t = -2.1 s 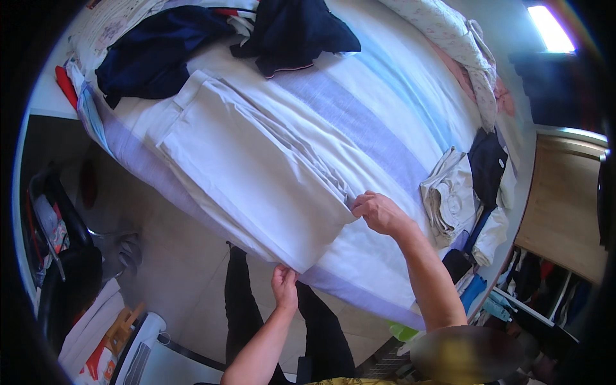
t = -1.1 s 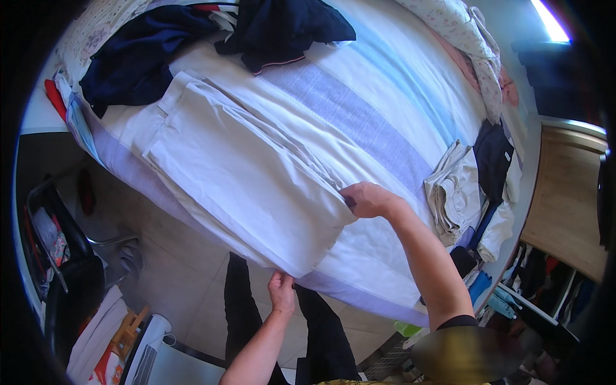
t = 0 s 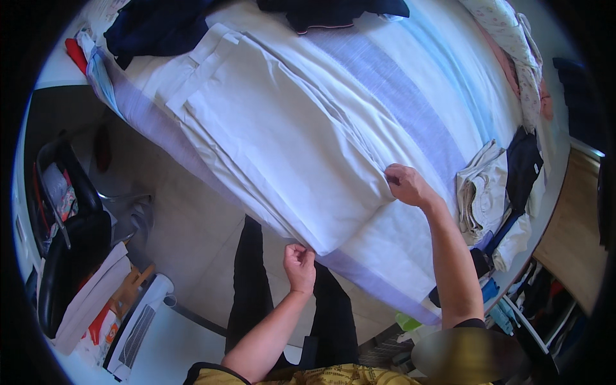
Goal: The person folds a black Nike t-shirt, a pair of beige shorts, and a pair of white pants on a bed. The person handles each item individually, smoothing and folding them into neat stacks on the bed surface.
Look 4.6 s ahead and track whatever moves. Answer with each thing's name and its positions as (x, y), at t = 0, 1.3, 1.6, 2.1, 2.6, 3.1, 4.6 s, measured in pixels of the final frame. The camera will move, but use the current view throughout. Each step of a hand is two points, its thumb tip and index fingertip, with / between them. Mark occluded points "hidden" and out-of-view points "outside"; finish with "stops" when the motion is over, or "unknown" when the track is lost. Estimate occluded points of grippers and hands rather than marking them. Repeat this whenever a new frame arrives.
white pants: (279, 140) (275, 137) (281, 139) (267, 132) (258, 125) (248, 114) (280, 137)
left hand: (310, 245)/(306, 247) (325, 244)/(322, 246) (311, 233)/(307, 232) (296, 214)/(294, 212) (218, 145)/(200, 137) (207, 119)/(200, 120) (272, 118)/(282, 89)
right hand: (391, 183)/(386, 181) (388, 191)/(391, 191) (382, 193)/(395, 190) (322, 107)/(328, 90) (261, 80)/(269, 70) (258, 61)/(263, 57) (338, 171)/(353, 146)

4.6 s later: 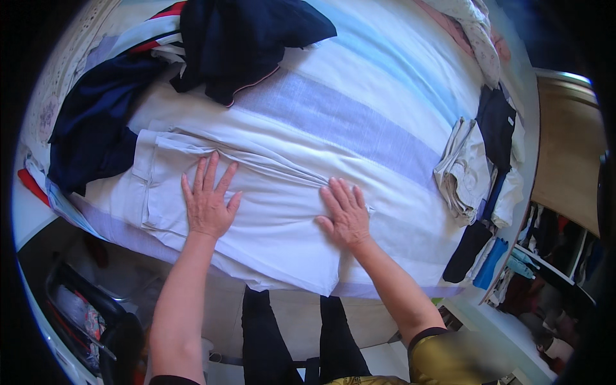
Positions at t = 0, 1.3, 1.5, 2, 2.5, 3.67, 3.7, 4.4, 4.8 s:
white pants: (252, 210) (258, 217) (256, 217) (256, 214) (248, 214) (250, 213) (250, 213) (251, 195) (235, 213)
right hand: (317, 217)/(323, 188) (358, 231)/(357, 214) (359, 230)/(360, 217) (358, 213)/(369, 213) (327, 280)/(326, 272) (220, 207)/(203, 190) (220, 207)/(203, 190) (223, 207)/(205, 191) (265, 210)/(257, 183)

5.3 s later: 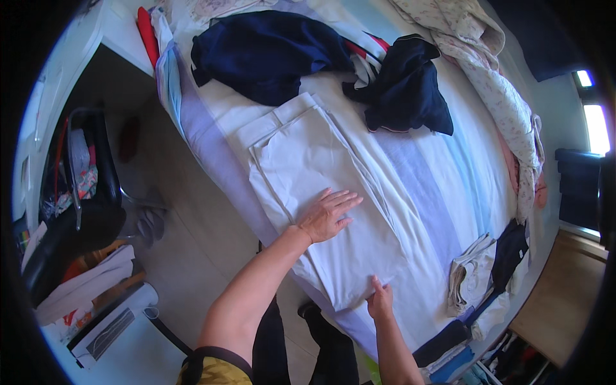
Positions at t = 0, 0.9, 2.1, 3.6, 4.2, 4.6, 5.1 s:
white pants: (325, 197) (291, 165) (296, 173) (303, 168) (306, 199) (373, 255) (381, 266)
left hand: (350, 220)/(361, 199) (246, 192)/(265, 187) (302, 160)/(306, 130) (271, 146)/(256, 115) (267, 198)/(268, 177) (351, 264)/(350, 240) (352, 268)/(347, 253)
right hand: (374, 277)/(375, 273) (299, 154)/(306, 143) (364, 170)/(374, 179) (351, 199)/(381, 191) (322, 236)/(331, 230) (375, 290)/(382, 280) (387, 302)/(392, 294)

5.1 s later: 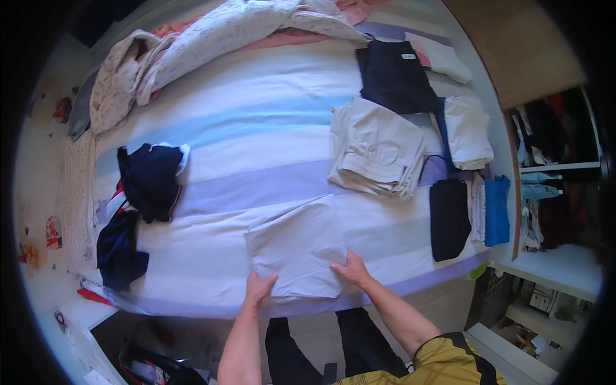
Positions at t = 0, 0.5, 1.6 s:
white pants: (295, 248) (297, 252) (378, 256)
left hand: (276, 275)/(268, 268) (272, 270)/(269, 261) (346, 264)/(340, 253)
right hand: (331, 263)/(334, 249) (329, 258)/(331, 239) (406, 266)/(413, 252)

